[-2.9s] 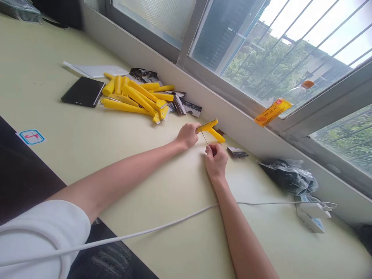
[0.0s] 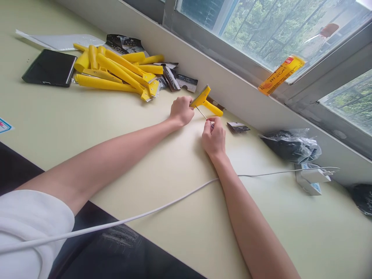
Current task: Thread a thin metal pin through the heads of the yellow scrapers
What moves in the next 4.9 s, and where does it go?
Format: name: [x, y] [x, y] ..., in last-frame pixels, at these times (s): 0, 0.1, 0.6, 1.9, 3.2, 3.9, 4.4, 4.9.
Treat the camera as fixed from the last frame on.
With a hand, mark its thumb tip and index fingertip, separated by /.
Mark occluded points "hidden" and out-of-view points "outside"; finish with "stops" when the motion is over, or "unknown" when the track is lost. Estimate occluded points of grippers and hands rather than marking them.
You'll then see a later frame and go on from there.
right hand: [209, 122]/[207, 124] [209, 123]/[207, 121] [208, 124]/[209, 120] [207, 123]/[206, 126] [203, 124]/[205, 126] [207, 121]/[209, 128] [211, 116]/[213, 125] [204, 117]/[203, 118]

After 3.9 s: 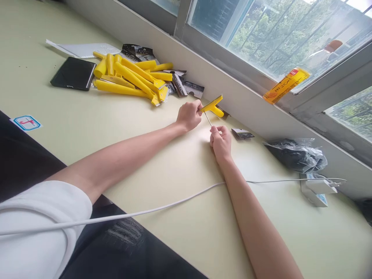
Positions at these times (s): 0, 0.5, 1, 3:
left hand: [200, 113]/[201, 114] [204, 112]/[203, 112] [208, 117]/[204, 115] [207, 116]/[206, 116]
right hand: [212, 126]/[214, 133] [217, 122]/[219, 131] [210, 123]/[209, 123] [213, 120]/[211, 125]

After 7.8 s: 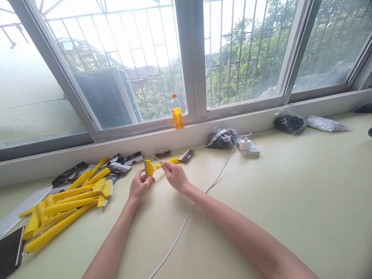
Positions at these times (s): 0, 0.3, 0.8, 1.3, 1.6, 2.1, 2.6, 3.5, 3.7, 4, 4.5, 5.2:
small thin screwdriver: [161, 163] [161, 175] stops
right hand: [163, 161]/[159, 162] [165, 177]/[159, 175] [163, 178]/[159, 179] [163, 178]/[162, 182] [164, 177]/[164, 181] [165, 177]/[166, 182] [166, 178]/[166, 184] [172, 180]/[165, 185] [169, 178]/[164, 182] [167, 174]/[166, 180] [164, 176]/[164, 180] [164, 176]/[165, 181]

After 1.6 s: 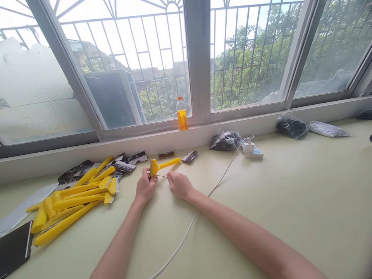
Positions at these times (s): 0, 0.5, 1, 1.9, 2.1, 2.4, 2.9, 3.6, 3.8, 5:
right hand: [169, 177]/[169, 181] [170, 176]/[170, 182] [170, 177]/[170, 184] [177, 180]/[170, 184] [174, 178]/[169, 181] [172, 174]/[171, 180] [170, 175]/[169, 179] stops

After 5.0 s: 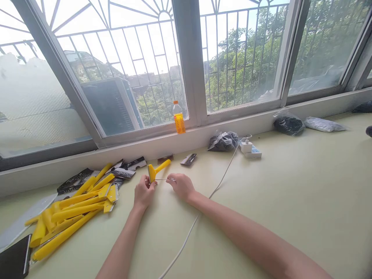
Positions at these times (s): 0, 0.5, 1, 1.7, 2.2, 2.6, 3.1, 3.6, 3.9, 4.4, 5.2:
small thin screwdriver: [166, 180] [167, 179] [168, 178] [167, 180] [168, 179] [167, 179] [166, 179] [167, 178] [166, 180] [160, 197] [157, 205]
right hand: [168, 180]/[168, 182] [170, 180]/[167, 181] [171, 178]/[168, 179] [170, 180]/[169, 182] [170, 177]/[170, 183] [169, 177]/[170, 183] [168, 179]/[168, 182] [169, 178]/[167, 179] [168, 179]/[170, 185] [171, 190]/[168, 189] [158, 205]/[158, 203]

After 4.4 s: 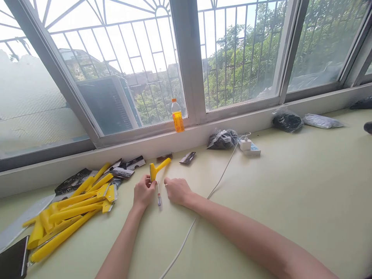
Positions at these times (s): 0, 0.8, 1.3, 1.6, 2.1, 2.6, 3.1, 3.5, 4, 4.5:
small thin screwdriver: [159, 196] [157, 204] [165, 185] [164, 182] [164, 182] [164, 182] [164, 182] [166, 179] stops
right hand: [170, 189]/[167, 188] [157, 204]/[157, 202] [166, 185]/[168, 186] [165, 183]/[167, 185] [166, 184]/[167, 185] [166, 183]/[167, 185] [166, 183]/[167, 184] [167, 179]/[167, 185] [166, 178]/[166, 183] [166, 178]/[165, 181]

